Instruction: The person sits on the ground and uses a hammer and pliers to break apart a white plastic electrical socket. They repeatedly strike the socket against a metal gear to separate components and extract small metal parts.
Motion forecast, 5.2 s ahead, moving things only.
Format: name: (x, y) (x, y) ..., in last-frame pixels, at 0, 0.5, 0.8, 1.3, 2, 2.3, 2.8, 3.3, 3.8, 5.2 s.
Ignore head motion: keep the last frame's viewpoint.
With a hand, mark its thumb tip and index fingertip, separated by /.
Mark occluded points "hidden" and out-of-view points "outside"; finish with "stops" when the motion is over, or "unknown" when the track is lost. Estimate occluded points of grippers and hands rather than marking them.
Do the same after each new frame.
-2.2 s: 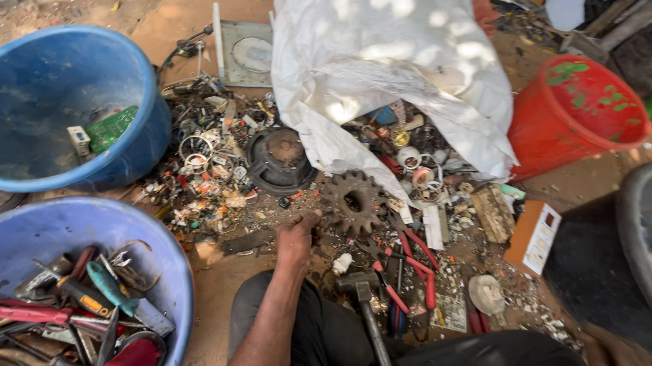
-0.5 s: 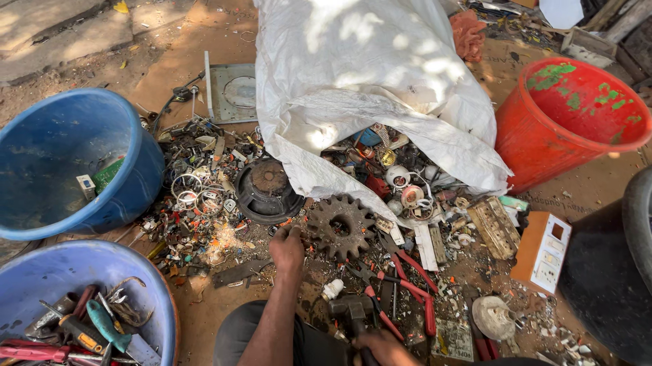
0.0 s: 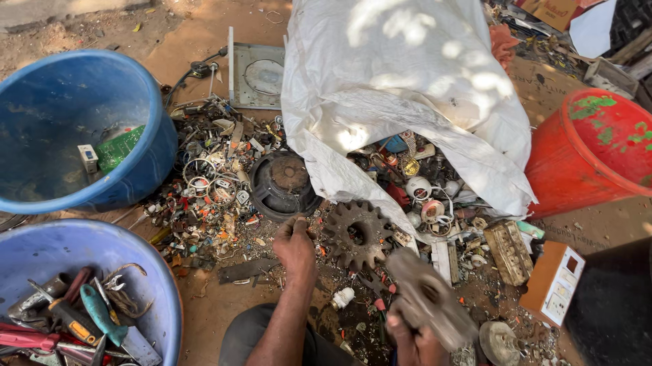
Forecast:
metal hammer: (428, 305) (380, 254) (429, 287) (472, 280) (415, 296) (389, 306) (377, 262) (373, 320) (359, 331) (359, 331)
left hand: (301, 221)/(304, 217) (302, 216)/(304, 212) (303, 216)/(307, 212) (303, 217)/(307, 216) (345, 241)/(350, 240) (345, 250)/(351, 249) (344, 252)/(345, 249) (343, 250)/(343, 245) (350, 250)/(353, 242) (343, 253)/(344, 252)
right hand: (392, 311)/(400, 294) (377, 278)/(380, 273) (398, 288)/(393, 285) (426, 290)/(420, 279) (410, 311)/(405, 308) (388, 322)/(383, 338) (375, 287)/(382, 295) (361, 346)/(363, 346) (370, 300)/(371, 292) outside

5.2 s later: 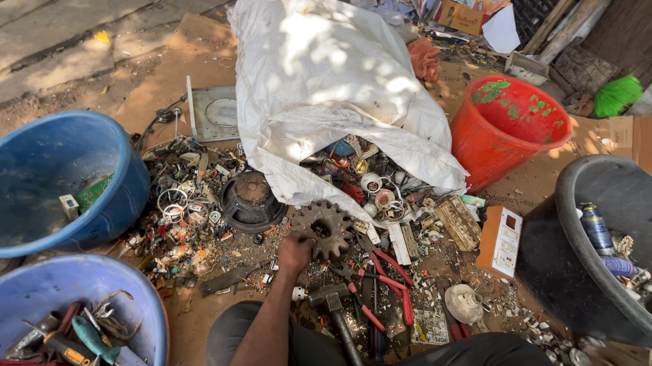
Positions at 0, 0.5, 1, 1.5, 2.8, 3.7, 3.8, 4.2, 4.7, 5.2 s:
metal hammer: (337, 315) (337, 305) (337, 253) (343, 248) (348, 243) (356, 260) (355, 264) (352, 268) (356, 286) (356, 286)
left hand: (311, 242)/(312, 242) (308, 246)/(311, 243) (309, 242)/(314, 240) (312, 243)/(313, 241) (291, 228)/(290, 226) (314, 241)/(320, 240) (314, 242)/(319, 241) (320, 252)/(323, 254) (358, 314)/(362, 318) (355, 328)/(357, 328)
right hand: (537, 344)/(547, 337) (336, 330)/(340, 330) (339, 270)/(346, 248) (343, 269)/(353, 248) (347, 261)/(357, 242) (352, 271)/(356, 260) (350, 277)/(353, 264) (351, 278)/(352, 268) (371, 324)/(371, 315) (388, 331)/(379, 331)

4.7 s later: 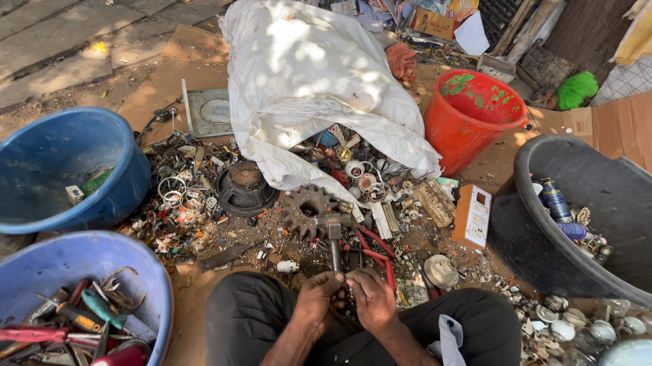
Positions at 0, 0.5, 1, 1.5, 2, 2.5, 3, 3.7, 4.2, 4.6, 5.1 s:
metal hammer: (334, 242) (334, 242) (334, 242) (334, 242) (332, 242) (332, 239) (342, 208) (337, 195) (332, 188) (324, 212) (325, 224)
left hand: (341, 275)/(344, 278) (337, 286)/(340, 287) (268, 239)/(273, 240) (299, 237)/(302, 222) (299, 226)/(310, 213) (283, 213)/(284, 206) (273, 203)/(270, 198) (274, 203)/(271, 197) (276, 205)/(273, 198) (274, 206)/(270, 199) (273, 211)/(271, 202)
right hand: (350, 280)/(351, 273) (367, 286)/(359, 288) (542, 341)/(550, 344) (385, 261)/(385, 247) (338, 277)/(343, 268) (329, 261)/(332, 263) (343, 229)/(345, 226) (331, 215)/(335, 201) (332, 206)/(337, 194) (328, 230)/(337, 221) (330, 240)/(336, 238)

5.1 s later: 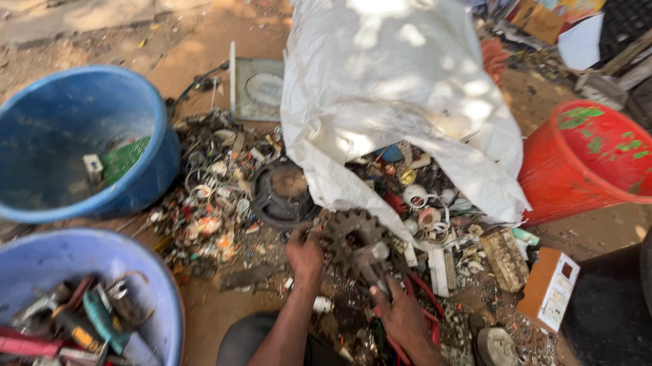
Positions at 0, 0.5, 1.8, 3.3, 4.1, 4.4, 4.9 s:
metal hammer: (375, 268) (402, 273) (378, 263) (367, 263) (372, 260) (369, 263) (384, 267)
left hand: (314, 233)/(314, 221) (351, 254)/(362, 251) (340, 254)/(341, 248) (337, 260)/(339, 244) (338, 255)/(341, 248) (341, 256)/(341, 248) (337, 239)/(341, 242)
right hand: (376, 287)/(382, 282) (397, 286)/(395, 284) (377, 286)/(390, 270) (372, 284)/(383, 270) (376, 281)/(384, 263) (372, 283)/(381, 265) (383, 278)/(382, 273)

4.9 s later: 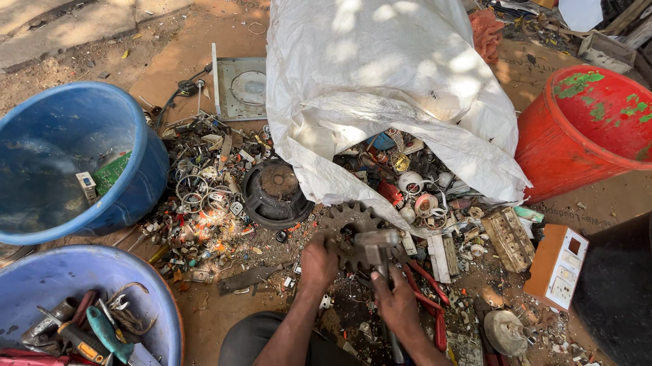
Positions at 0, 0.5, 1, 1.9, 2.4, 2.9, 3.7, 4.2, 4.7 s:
metal hammer: (380, 262) (374, 299) (359, 308) (359, 308) (359, 308) (359, 308) (354, 302) (353, 303) (420, 275)
small socket piece with brass contacts: hidden hidden hidden hidden hidden hidden (343, 257) (333, 251) (334, 248)
left hand: (327, 240)/(332, 243) (333, 256)/(345, 249) (321, 240)/(323, 234) (345, 268)/(348, 262) (324, 247)/(290, 229) (307, 248)/(315, 238) (335, 265)/(337, 246) (327, 259)/(327, 249) (331, 253)/(329, 246)
right hand: (375, 275)/(376, 269) (365, 320)/(372, 323) (351, 253)/(350, 246) (385, 298)/(378, 297) unknown

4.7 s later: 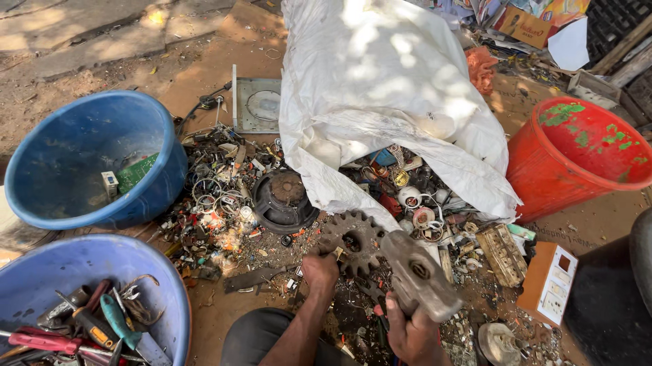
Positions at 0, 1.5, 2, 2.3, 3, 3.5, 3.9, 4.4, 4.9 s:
metal hammer: (418, 280) (391, 283) (386, 302) (391, 298) (386, 290) (392, 293) (455, 305) (441, 255) (386, 260)
small socket piece with brass contacts: (337, 252) (341, 253) (376, 305) (389, 338) (338, 271) (340, 261) stops
left hand: (334, 257)/(333, 250) (337, 256)/(340, 246) (374, 302)/(378, 296) (386, 334)/(392, 330) (332, 271)/(335, 265) (337, 261)/(338, 266) (337, 265)/(333, 268) (337, 268)/(330, 266) (335, 263)/(331, 261)
right hand: (386, 295)/(397, 266) (381, 298)/(386, 292) (385, 311)/(378, 308) (398, 333)/(393, 343) (375, 331)/(392, 314) (390, 301)/(379, 300) (410, 316)/(409, 306) (424, 283)/(418, 283) (380, 286)/(388, 283)

